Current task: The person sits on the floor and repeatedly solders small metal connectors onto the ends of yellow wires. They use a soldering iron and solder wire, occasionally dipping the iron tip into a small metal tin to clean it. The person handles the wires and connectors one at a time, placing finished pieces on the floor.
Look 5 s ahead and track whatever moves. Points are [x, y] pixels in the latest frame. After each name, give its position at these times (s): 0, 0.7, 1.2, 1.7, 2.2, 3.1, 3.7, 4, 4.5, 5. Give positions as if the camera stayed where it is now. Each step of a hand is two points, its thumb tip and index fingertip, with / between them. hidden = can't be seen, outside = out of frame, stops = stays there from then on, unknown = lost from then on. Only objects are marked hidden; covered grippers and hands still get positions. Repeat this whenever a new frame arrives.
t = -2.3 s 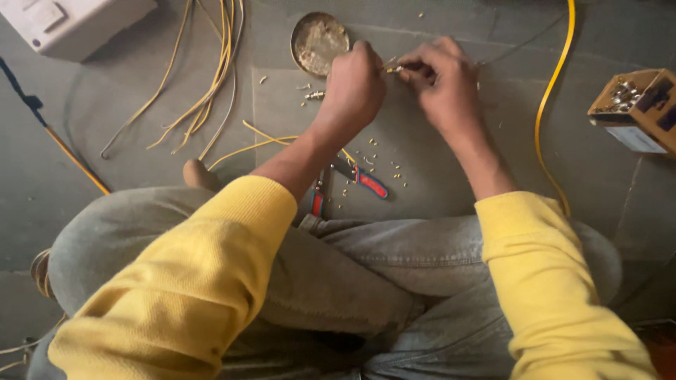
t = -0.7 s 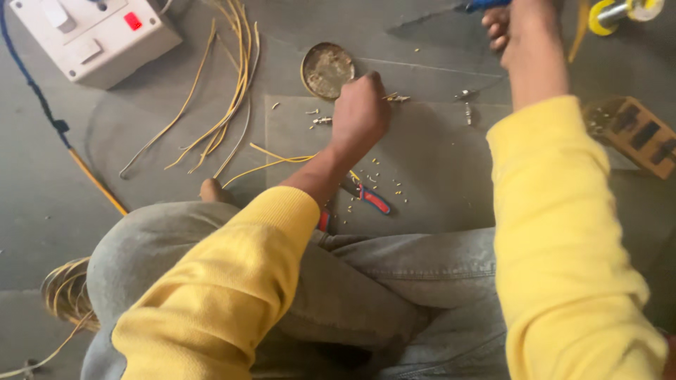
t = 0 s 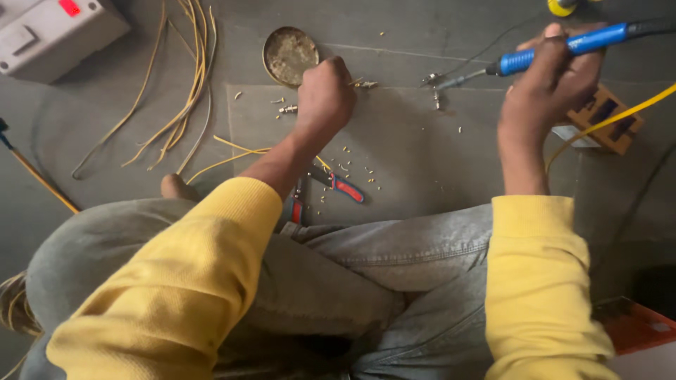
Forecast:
blue soldering iron: [549, 51] [524, 49] [532, 48] [527, 48] [522, 45] [461, 53] [450, 59] [447, 61] [439, 69] [442, 66]
left hand: [341, 78]/[344, 74] [341, 79]/[345, 77] [342, 79]/[346, 75] [341, 78]/[343, 74] [343, 78]/[339, 73] [343, 72]/[345, 72] [341, 70]/[344, 70] [340, 64]/[342, 68] [340, 68]/[342, 70] [340, 61]/[341, 65]
right hand: [557, 31]/[556, 37] [533, 26]/[525, 41] [540, 27]/[536, 38] [541, 25]/[536, 32] [551, 22]/[543, 32] [465, 35]/[460, 40] [448, 41]/[448, 49] [444, 46]/[443, 52] [430, 53]/[428, 63] [433, 50]/[434, 55]

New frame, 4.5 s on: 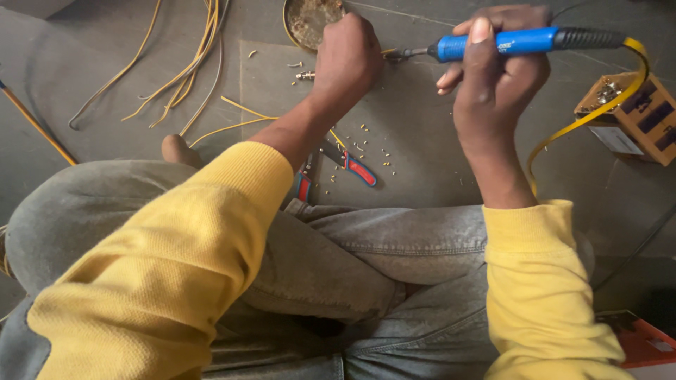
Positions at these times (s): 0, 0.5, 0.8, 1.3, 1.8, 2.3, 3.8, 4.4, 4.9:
blue soldering iron: [488, 44] [492, 40] [530, 35] [597, 27] [596, 26] [599, 27] [432, 59] stops
short yellow wire: [264, 117] [264, 115] [264, 118] [269, 118] [269, 118] [271, 120] [289, 102] stops
left hand: [368, 38]/[370, 42] [369, 30]/[369, 35] [369, 37]/[368, 43] [371, 42]/[373, 43] [373, 43]/[371, 47] [373, 39]/[371, 44] [386, 68]/[380, 59] [390, 60]/[381, 56] [376, 56]/[380, 47]
right hand: [481, 24]/[475, 36] [487, 20]/[484, 27] [528, 22]/[520, 29] [613, 2]/[606, 13] outside/[609, 7] [619, 0]/outside [411, 66]/[413, 52] [411, 67]/[413, 53] [414, 54]/[421, 40]

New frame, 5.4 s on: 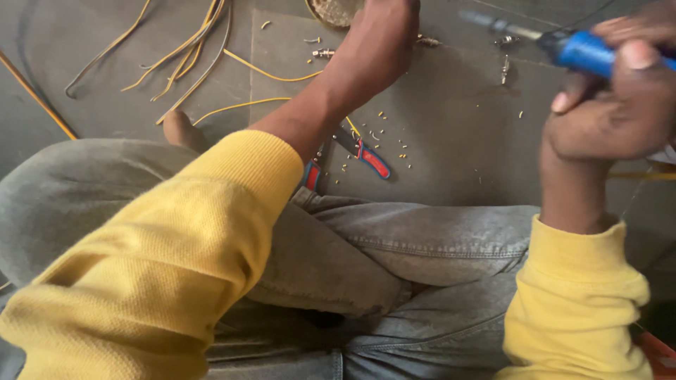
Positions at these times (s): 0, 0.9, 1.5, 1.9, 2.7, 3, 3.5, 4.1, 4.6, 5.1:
blue soldering iron: [602, 57] [547, 52] [525, 67] [523, 76] [522, 82] [522, 73] [615, 25] hidden hidden hidden
left hand: [403, 28]/[405, 17] [407, 41]/[406, 24] [405, 33]/[414, 14] [401, 39]/[406, 24] [406, 37]/[410, 13] [405, 35]/[407, 18] [402, 35]/[407, 17] [404, 33]/[404, 23] [416, 35]/[412, 21] [410, 36]/[409, 29]
right hand: [638, 45]/[610, 43] [528, 37]/[528, 39] [482, 64]/[492, 57] [488, 68]/[496, 65] [486, 71]/[495, 61] [493, 64]/[502, 58] [626, 7]/[621, 3] outside/[567, 2] [448, 43]/[452, 23] [447, 42]/[446, 28]

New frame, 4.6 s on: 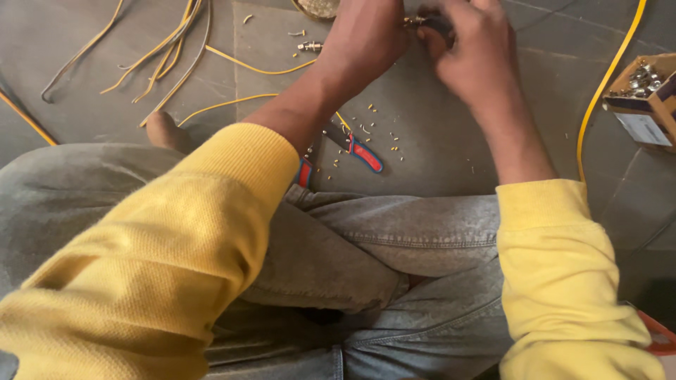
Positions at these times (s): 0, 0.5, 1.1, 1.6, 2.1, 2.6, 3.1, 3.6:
short yellow wire: hidden hidden hidden hidden hidden [224, 3] outside [418, 208]
left hand: [400, 26]/[395, 12] [394, 28]/[392, 21] [394, 24]/[387, 8] outside [421, 9]/outside outside outside [501, 167]/[492, 126]
right hand: [431, 32]/[434, 12] [430, 32]/[429, 18] [428, 31]/[429, 18] outside unknown

